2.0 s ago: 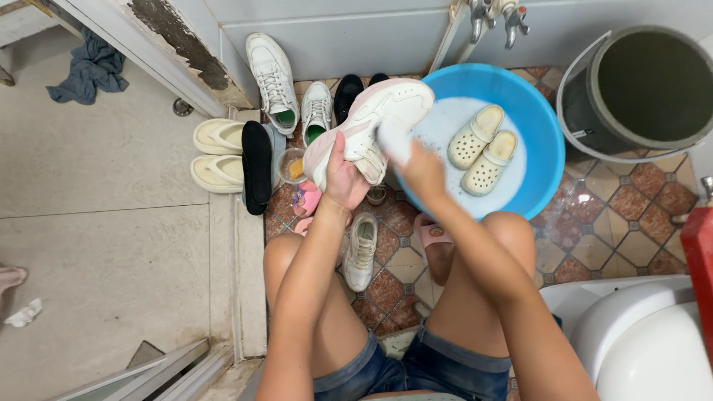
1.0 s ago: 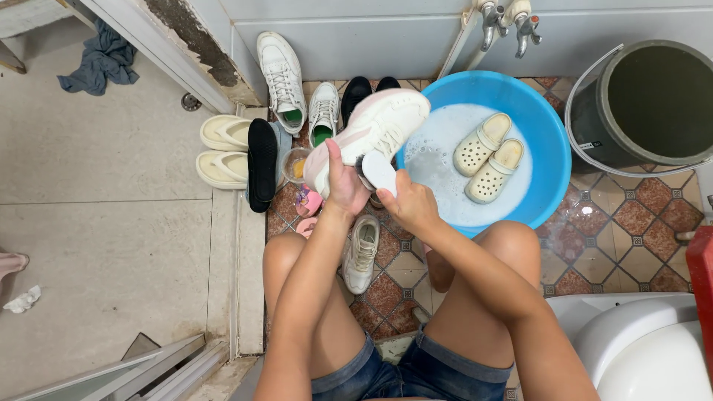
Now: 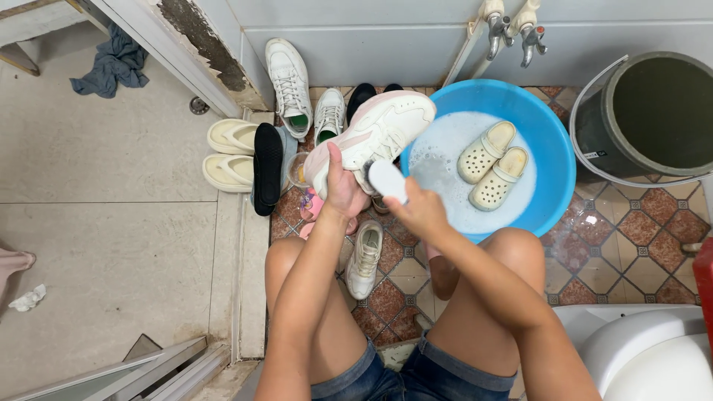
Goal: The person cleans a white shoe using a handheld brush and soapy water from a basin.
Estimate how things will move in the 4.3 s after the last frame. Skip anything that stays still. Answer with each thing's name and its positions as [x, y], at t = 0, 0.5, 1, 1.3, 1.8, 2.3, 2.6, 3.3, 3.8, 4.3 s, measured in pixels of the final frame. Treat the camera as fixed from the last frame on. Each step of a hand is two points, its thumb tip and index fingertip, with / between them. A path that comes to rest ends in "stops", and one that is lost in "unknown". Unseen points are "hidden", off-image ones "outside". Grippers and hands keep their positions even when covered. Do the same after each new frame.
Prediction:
white scrub brush: [389, 183] [414, 151] [411, 149] [423, 137] [402, 159] [381, 182] [385, 182] [397, 156] [378, 190] [419, 141]
left hand: [328, 143]/[374, 129] [333, 147]/[382, 139] [335, 149]/[380, 136] [343, 156]/[387, 151] [341, 155]/[380, 141] [332, 151]/[379, 134] [330, 149]/[375, 138] [357, 153]/[378, 145] [355, 154]/[373, 147] [353, 155]/[368, 145]
right hand: [385, 194]/[403, 180] [406, 169]/[428, 169] [395, 179]/[416, 166] [405, 165]/[426, 158] [392, 183]/[408, 163] [386, 184]/[407, 159] [390, 185]/[412, 163] [386, 185]/[403, 169] [381, 195]/[398, 183] [406, 168]/[427, 164]

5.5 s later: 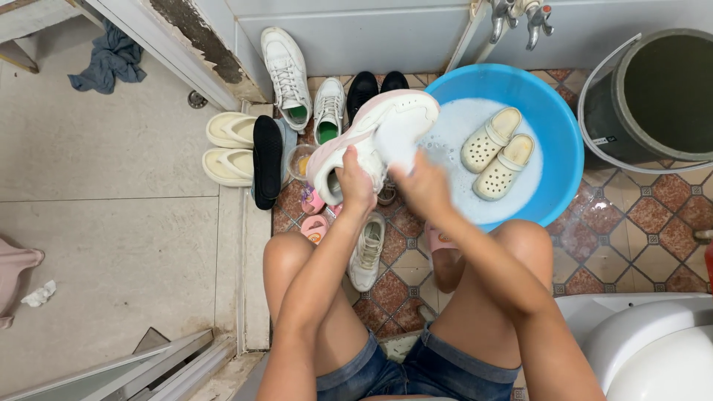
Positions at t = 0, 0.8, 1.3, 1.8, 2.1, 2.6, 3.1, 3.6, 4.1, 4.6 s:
white and pink sneaker: [371, 138] [382, 131] [366, 129] [388, 139] [390, 137] [379, 125] [388, 126] [381, 148] [382, 151] [397, 144]
white scrub brush: [398, 148] [390, 168] [392, 188] [394, 170] [399, 168] [424, 143] [411, 164] [419, 141] [425, 164] [416, 166]
left hand: [349, 148]/[361, 138] [351, 139]/[377, 127] [359, 142]/[384, 133] [372, 152]/[395, 142] [373, 153]/[398, 143] [374, 162]/[391, 147] [384, 165]/[388, 146] [374, 175]/[384, 156] [389, 184]/[395, 167] [403, 186]/[403, 153]
right hand: [398, 161]/[414, 161] [392, 186]/[403, 174] [390, 201]/[405, 190] [389, 193]/[407, 182] [394, 191]/[412, 180] [416, 162]/[433, 163] [405, 177]/[432, 165] [412, 161]/[442, 151] [420, 183]/[445, 171] [435, 158]/[445, 170]

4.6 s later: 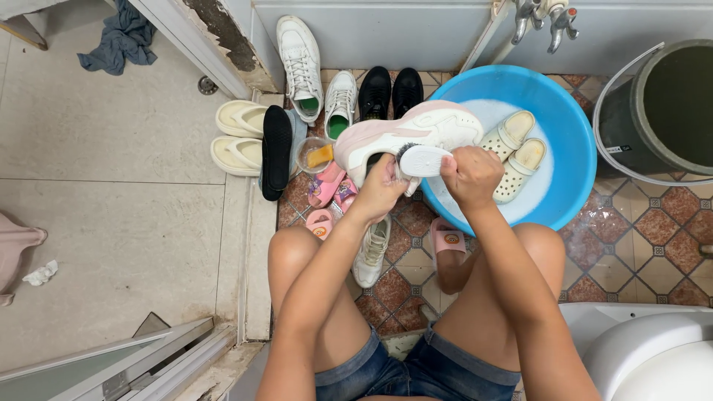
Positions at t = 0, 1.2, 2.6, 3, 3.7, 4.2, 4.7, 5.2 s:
white and pink sneaker: [407, 138] [385, 121] [398, 208] [394, 201] [397, 208] [393, 216] [397, 199] [390, 170]
white scrub brush: [426, 162] [428, 164] [432, 168] [423, 188] [425, 182] [426, 178] [452, 131] [436, 126]
left hand: [410, 182]/[412, 147] [402, 172]/[405, 149] [402, 208]/[404, 161] [399, 205]/[402, 154] [405, 207]/[406, 154] [401, 210]/[404, 152] [403, 203]/[414, 157] [406, 194]/[414, 163]
right hand: [445, 154]/[454, 167] [451, 155]/[456, 172] [464, 145]/[469, 163] [450, 164]/[458, 180] [465, 150]/[471, 174] [461, 153]/[466, 173] [441, 158]/[458, 150] [445, 157]/[453, 147]

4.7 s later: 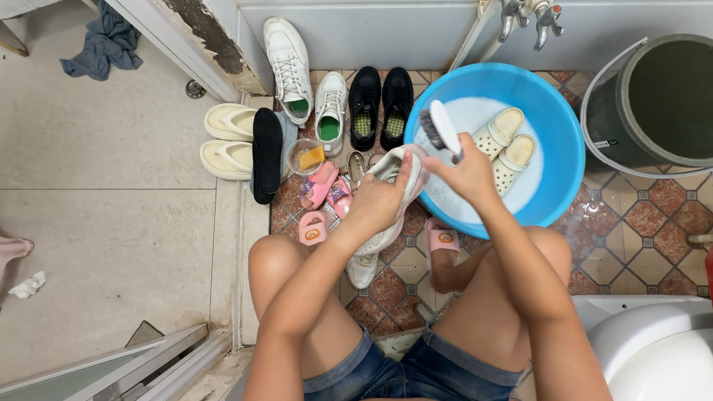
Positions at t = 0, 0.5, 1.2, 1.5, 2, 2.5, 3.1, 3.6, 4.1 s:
white and pink sneaker: [390, 198] [381, 170] [391, 172] [391, 168] [369, 137] [335, 173] [239, 219] [259, 208] [354, 193]
white scrub brush: [442, 128] [427, 124] [447, 127] [446, 121] [426, 125] [399, 119] [322, 153] [322, 142] [437, 166]
left hand: [396, 202]/[405, 155] [399, 193]/[405, 162] [392, 188]/[388, 156] [394, 188]/[399, 153] [373, 144]/[366, 119] [341, 154]/[336, 150] [245, 206]/[238, 199] [266, 196]/[259, 187] [359, 181]/[358, 166]
right hand: [432, 156]/[449, 148] [436, 155]/[444, 144] [451, 159]/[456, 145] [447, 157]/[456, 146] [424, 154]/[434, 139] [398, 155]/[399, 147] [327, 159]/[329, 152] [330, 136]/[339, 137] [450, 164]/[447, 181]

